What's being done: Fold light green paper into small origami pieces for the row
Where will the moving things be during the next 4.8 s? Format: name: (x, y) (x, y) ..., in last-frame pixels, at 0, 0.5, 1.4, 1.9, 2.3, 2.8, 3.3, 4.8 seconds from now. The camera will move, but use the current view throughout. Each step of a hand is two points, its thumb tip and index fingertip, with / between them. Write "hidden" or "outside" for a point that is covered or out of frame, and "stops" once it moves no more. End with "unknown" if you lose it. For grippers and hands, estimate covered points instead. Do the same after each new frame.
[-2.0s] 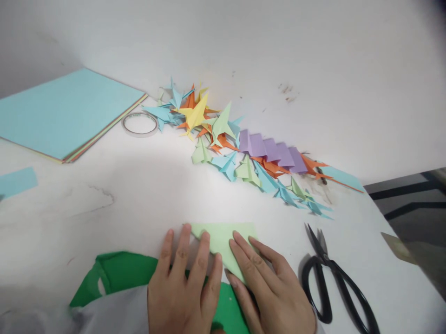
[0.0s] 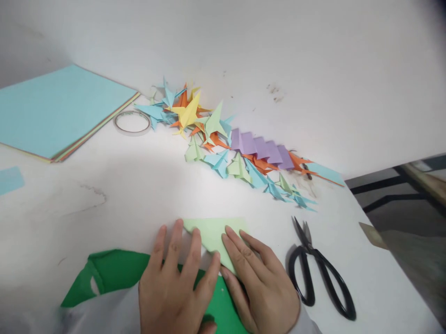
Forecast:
left hand: (219, 311)/(218, 254) (214, 313)/(221, 253) (212, 298)/(202, 237) (210, 291)/(196, 231) (203, 280)/(187, 223) (192, 262)/(172, 220) (207, 298)/(203, 237) outside/(233, 270)
right hand: (228, 264)/(224, 238) (227, 265)/(224, 237) (225, 264)/(224, 236) (221, 265)/(223, 236) (217, 264)/(222, 235) (215, 263)/(221, 233) (214, 262)/(219, 231) (224, 258)/(217, 231)

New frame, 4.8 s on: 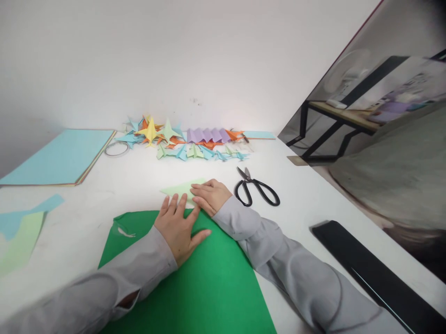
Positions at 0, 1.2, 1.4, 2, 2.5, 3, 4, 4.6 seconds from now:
left hand: (209, 232)/(200, 204) (198, 232)/(194, 201) (199, 237)/(199, 205) (199, 231)/(196, 202) (197, 224)/(186, 195) (193, 199)/(175, 183) (190, 196)/(176, 184) (190, 188)/(173, 175)
right hand: (192, 199)/(189, 191) (201, 192)/(192, 185) (196, 193)/(191, 185) (196, 193)/(191, 184) (187, 213)/(183, 201) (179, 212)/(176, 202) (177, 223)/(179, 206) (175, 223)/(178, 204)

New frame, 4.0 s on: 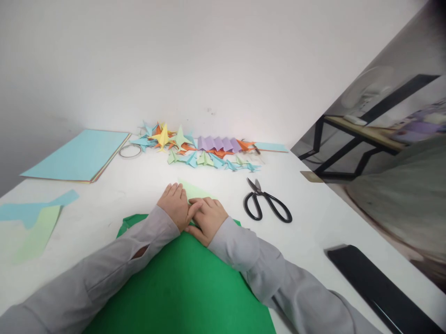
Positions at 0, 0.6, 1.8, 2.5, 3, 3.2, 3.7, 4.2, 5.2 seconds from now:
light green folded paper: (194, 192) (193, 192) (198, 194) (189, 190) (187, 190) stops
left hand: (199, 203)/(185, 190) (199, 194)/(182, 180) (213, 244)/(213, 225) (204, 233)/(204, 216) (205, 239)/(206, 225) (206, 239)/(205, 223) (208, 241)/(201, 217) (208, 241)/(200, 215) (209, 241)/(200, 221)
right hand: (185, 229)/(187, 212) (182, 229)/(186, 210) (208, 200)/(207, 194) (200, 212)/(196, 204) (193, 209)/(197, 193) (193, 207)/(199, 191) (188, 191)/(198, 180) (191, 195)/(199, 182) (189, 188)/(197, 180)

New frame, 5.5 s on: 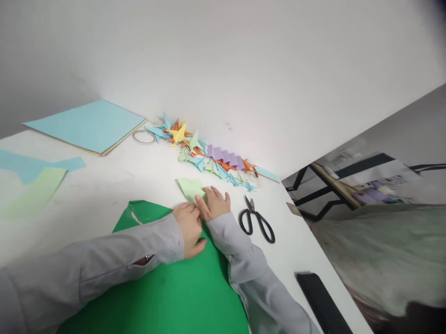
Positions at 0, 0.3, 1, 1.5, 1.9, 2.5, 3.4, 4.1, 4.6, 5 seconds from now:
light green folded paper: (192, 189) (192, 190) (193, 186) (191, 187) (191, 191) (196, 191) (203, 191) (208, 176) (201, 195) (201, 195)
left hand: (207, 240)/(200, 218) (206, 241)/(200, 222) (215, 232)/(205, 209) (217, 237)/(204, 219) (216, 253)/(201, 234) (198, 216)/(198, 216) (198, 198)/(206, 199) (197, 190)/(196, 181) (198, 190)/(194, 190) (200, 191)/(196, 190)
right hand: (198, 195)/(204, 186) (197, 208)/(202, 196) (207, 182)/(202, 187) (197, 183)/(201, 186) (198, 183)/(201, 183) (206, 186)/(203, 180) (208, 200)/(202, 190) (226, 193)/(230, 180) (215, 190)/(212, 193) (207, 195)/(207, 195)

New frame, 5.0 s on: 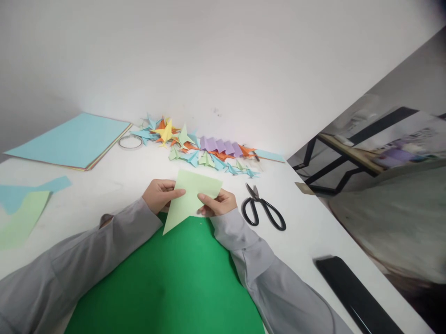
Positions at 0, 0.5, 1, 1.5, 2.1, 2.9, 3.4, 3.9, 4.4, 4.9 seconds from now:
light green folded paper: (192, 195) (191, 199) (190, 204) (189, 199) (190, 201) (190, 205) (193, 200) (186, 204) stops
left hand: (188, 191)/(187, 190) (189, 191)/(190, 188) (189, 196)/(191, 193) (184, 193)/(188, 189) (183, 193)/(187, 189) (182, 197)/(187, 193) (178, 175)/(196, 192) (186, 184)/(197, 198) (188, 195)/(192, 196) (193, 203)/(191, 196)
right hand: (197, 194)/(199, 193) (198, 197)/(197, 196) (199, 199)/(196, 193) (203, 197)/(200, 192) (203, 197)/(202, 192) (206, 199)/(202, 194) (209, 195)/(208, 190) (202, 201)/(199, 197) (210, 196)/(197, 186) (198, 191)/(199, 195)

